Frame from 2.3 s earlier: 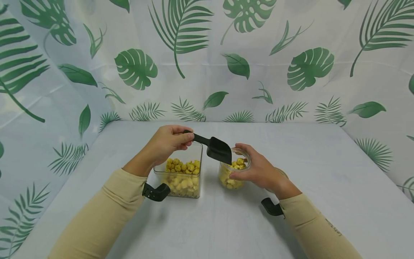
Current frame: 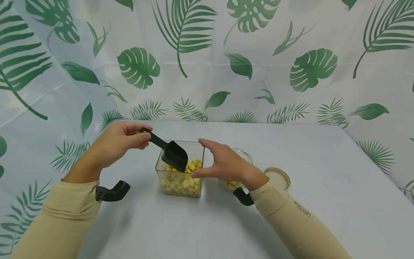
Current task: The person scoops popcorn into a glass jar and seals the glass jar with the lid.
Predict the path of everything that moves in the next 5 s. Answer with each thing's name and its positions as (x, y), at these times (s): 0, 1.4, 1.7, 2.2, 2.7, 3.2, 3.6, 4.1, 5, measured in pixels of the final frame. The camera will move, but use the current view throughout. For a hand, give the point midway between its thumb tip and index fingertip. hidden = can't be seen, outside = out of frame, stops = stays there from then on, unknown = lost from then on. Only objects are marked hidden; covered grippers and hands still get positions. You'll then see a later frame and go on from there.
black plastic scoop: (168, 150) (172, 159) (177, 162) (178, 163) (178, 163) (179, 162) (179, 162) (178, 160) (177, 157)
left hand: (159, 133) (173, 147) (177, 150) (178, 151) (177, 150) (178, 149) (179, 151) (174, 149) (172, 146)

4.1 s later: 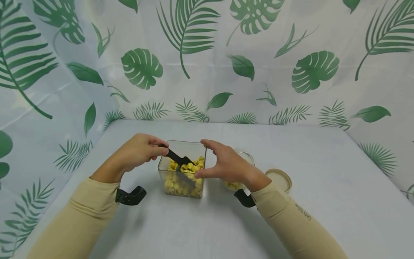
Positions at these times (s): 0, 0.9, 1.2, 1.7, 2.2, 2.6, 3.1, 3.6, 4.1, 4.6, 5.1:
black plastic scoop: (180, 160) (179, 157) (179, 155) (182, 154) (181, 150) (180, 150) (177, 148) (173, 146) (172, 143) (181, 140) (196, 139)
left hand: (177, 149) (174, 146) (171, 145) (173, 144) (169, 143) (166, 142) (163, 142) (160, 140) (159, 139) (167, 135) (180, 132)

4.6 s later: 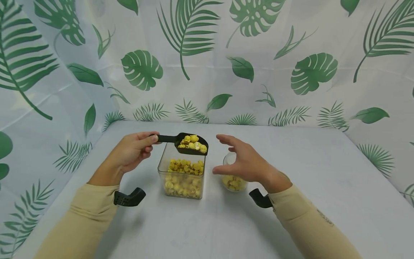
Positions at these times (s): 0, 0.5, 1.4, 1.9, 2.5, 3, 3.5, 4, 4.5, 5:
black plastic scoop: (181, 141) (196, 140) (214, 144) (217, 147) (213, 142) (192, 139) (179, 143) (176, 157) stops
left hand: (167, 136) (180, 133) (201, 132) (205, 134) (202, 129) (179, 125) (166, 129) (169, 141) (169, 142) (192, 138)
right hand: (221, 152) (239, 156) (241, 161) stops

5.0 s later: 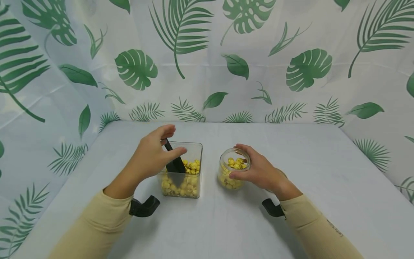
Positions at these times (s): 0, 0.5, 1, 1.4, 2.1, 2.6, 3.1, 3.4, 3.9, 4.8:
round beige jar lid: hidden (275, 176) (275, 176) (275, 176) (275, 176) (273, 178) (269, 176) (264, 173) (265, 167) (256, 153)
left hand: (187, 137) (212, 145) (231, 151) (237, 149) (249, 158) (244, 159) stops
right hand: (238, 159) (239, 159) (248, 159) (256, 160) (272, 167) (278, 175) (275, 174) (270, 171) (269, 164) (261, 154)

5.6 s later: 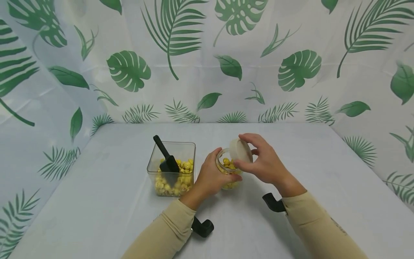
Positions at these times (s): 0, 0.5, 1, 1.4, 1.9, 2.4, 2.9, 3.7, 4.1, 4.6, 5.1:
round beige jar lid: (241, 152) (235, 155) (232, 155) stops
right hand: (243, 148) (236, 153) (233, 151) (231, 152) (232, 153) (231, 153) (250, 144) (241, 160) stops

